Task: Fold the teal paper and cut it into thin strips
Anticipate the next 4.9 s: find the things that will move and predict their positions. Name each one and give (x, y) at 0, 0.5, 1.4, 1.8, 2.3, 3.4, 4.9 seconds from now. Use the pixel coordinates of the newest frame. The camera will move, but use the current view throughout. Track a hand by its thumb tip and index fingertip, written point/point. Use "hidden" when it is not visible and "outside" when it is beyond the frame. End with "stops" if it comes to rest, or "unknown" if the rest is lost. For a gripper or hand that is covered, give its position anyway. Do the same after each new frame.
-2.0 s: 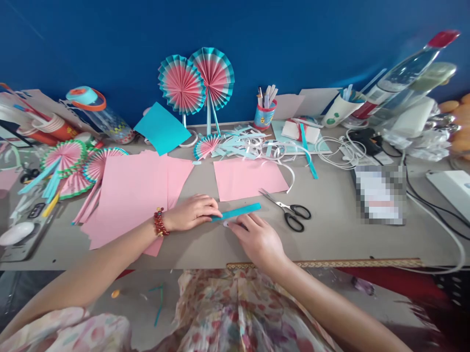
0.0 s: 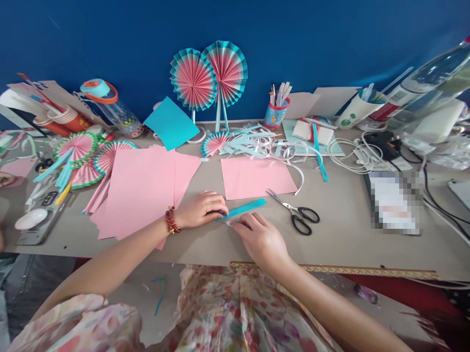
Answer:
small craft knife: (229, 223) (230, 223) (263, 229) (264, 233) (265, 235) (266, 233) (274, 239)
folded teal paper strip: (242, 209) (242, 209) (240, 208) (241, 210) (242, 209) (237, 204) (221, 215)
left hand: (226, 216)/(227, 217) (225, 214)/(226, 216) (229, 221)/(224, 213) (225, 215)/(221, 215) (222, 208)/(222, 215) (226, 207)/(226, 200) (213, 222)/(220, 216)
right hand: (242, 227)/(233, 225) (241, 227)/(234, 227) (283, 239)/(272, 231) (281, 242)/(270, 234) (284, 243)/(271, 236) (282, 241)/(270, 234) (291, 247)/(282, 240)

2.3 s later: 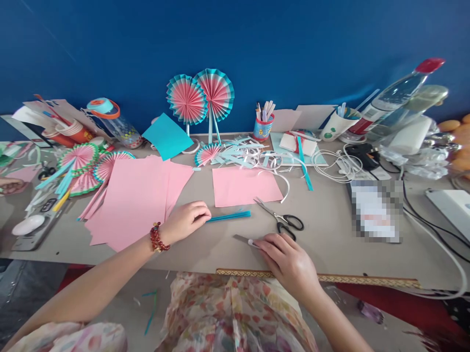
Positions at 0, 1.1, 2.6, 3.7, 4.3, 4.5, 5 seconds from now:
folded teal paper strip: (229, 216) (225, 211) (208, 221) (214, 226) stops
left hand: (210, 215)/(210, 222) (214, 214)/(214, 207) (200, 228)/(208, 223) (224, 230)/(229, 227) (228, 272)/(235, 226) (228, 274)/(236, 226) unknown
right hand: (267, 249)/(256, 242) (265, 247)/(255, 240) (273, 253)/(263, 245) (265, 245)/(255, 237) (264, 242)/(253, 237) (262, 241)/(251, 238) (259, 243)/(249, 239)

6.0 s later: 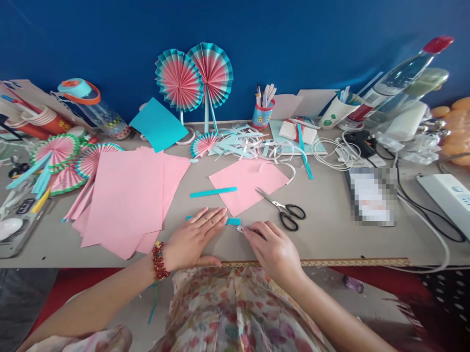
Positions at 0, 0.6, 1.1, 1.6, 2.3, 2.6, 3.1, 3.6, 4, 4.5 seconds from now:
small craft knife: (240, 229) (235, 229) (229, 228) (222, 228) (214, 228) (212, 228) (206, 228) (203, 228) stops
right hand: (253, 234)/(243, 231) (246, 235)/(237, 230) (242, 235)/(233, 230) (234, 234)/(227, 230) (224, 235)/(218, 230) (222, 235)/(216, 228) (215, 236)/(210, 229) (211, 235)/(208, 232) stops

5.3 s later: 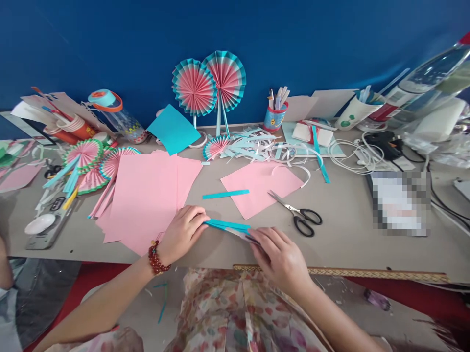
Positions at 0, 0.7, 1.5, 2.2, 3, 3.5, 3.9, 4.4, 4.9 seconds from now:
small craft knife: (243, 236) (256, 222) (250, 220) (249, 222) (249, 221) (249, 222) (249, 222) (280, 220) (283, 231)
folded teal paper strip: (225, 225) (229, 224) (235, 222) (232, 222) (234, 224) (234, 224) (234, 224) (241, 222) (244, 233)
thin teal paper strip: hidden hidden (240, 233) (231, 260) (223, 269) (222, 272) (210, 233) (225, 187) (225, 187)
left hand: (207, 223)/(211, 221) (211, 222)/(212, 220) (221, 226)/(222, 231) (207, 236)/(216, 237) (206, 237)/(215, 238) (205, 238)/(214, 240) (195, 207)/(205, 205) (228, 212)/(224, 204) (234, 233)/(234, 232)
right hand: (256, 245)/(248, 234) (266, 233)/(257, 223) (256, 225)/(247, 217) (256, 228)/(247, 220) (255, 227)/(247, 220) (255, 228)/(248, 221) (254, 228)/(246, 219) (284, 228)/(280, 215) (291, 238)/(284, 229)

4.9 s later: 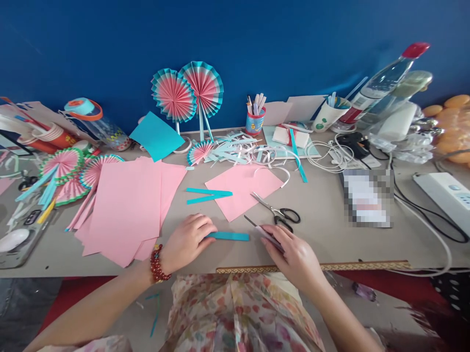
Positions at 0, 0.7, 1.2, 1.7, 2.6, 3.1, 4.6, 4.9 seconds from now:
small craft knife: (261, 231) (261, 236) (254, 237) (249, 238) (246, 239) stops
folded teal paper strip: (225, 236) (219, 239) (202, 234) (208, 230) (208, 228) hidden (206, 228) (207, 229)
left hand: (214, 237)/(215, 235) (217, 228)/(200, 228) (206, 237)/(209, 233) (224, 237)/(227, 236) (225, 270)/(231, 228) unknown
right hand: (268, 238)/(261, 229) (267, 241)/(258, 233) (267, 245)/(256, 236) (265, 246)/(253, 237) (259, 245)/(250, 236) stops

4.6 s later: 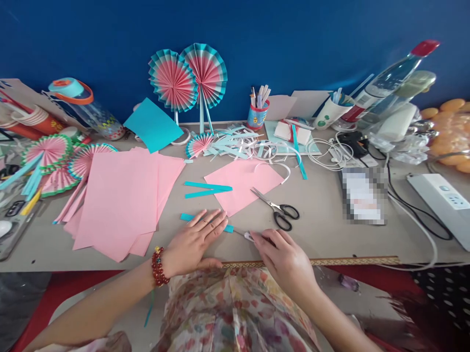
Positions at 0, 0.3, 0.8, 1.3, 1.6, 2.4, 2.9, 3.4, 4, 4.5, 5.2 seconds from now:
small craft knife: (248, 236) (246, 235) (239, 236) (236, 233) (242, 232) (238, 233) (230, 233) (228, 232) (219, 231) (211, 231) (208, 230)
left hand: (224, 267)/(230, 220) (224, 260)/(230, 220) (224, 254)/(228, 222) (211, 268)/(219, 222) (223, 273)/(223, 222) (223, 274)/(224, 223) (224, 273)/(224, 221) (213, 268)/(214, 218) (203, 264)/(204, 215) (203, 268)/(206, 216) (174, 238)/(182, 212)
right hand: (263, 243)/(252, 234) (262, 244)/(251, 234) (254, 241)/(244, 233) (249, 240)/(240, 231) (253, 237)/(244, 230) (252, 240)/(243, 230) (242, 240)/(236, 234) (239, 240)/(233, 234) (230, 238)/(224, 233) (221, 239)/(216, 232) (219, 236)/(214, 233)

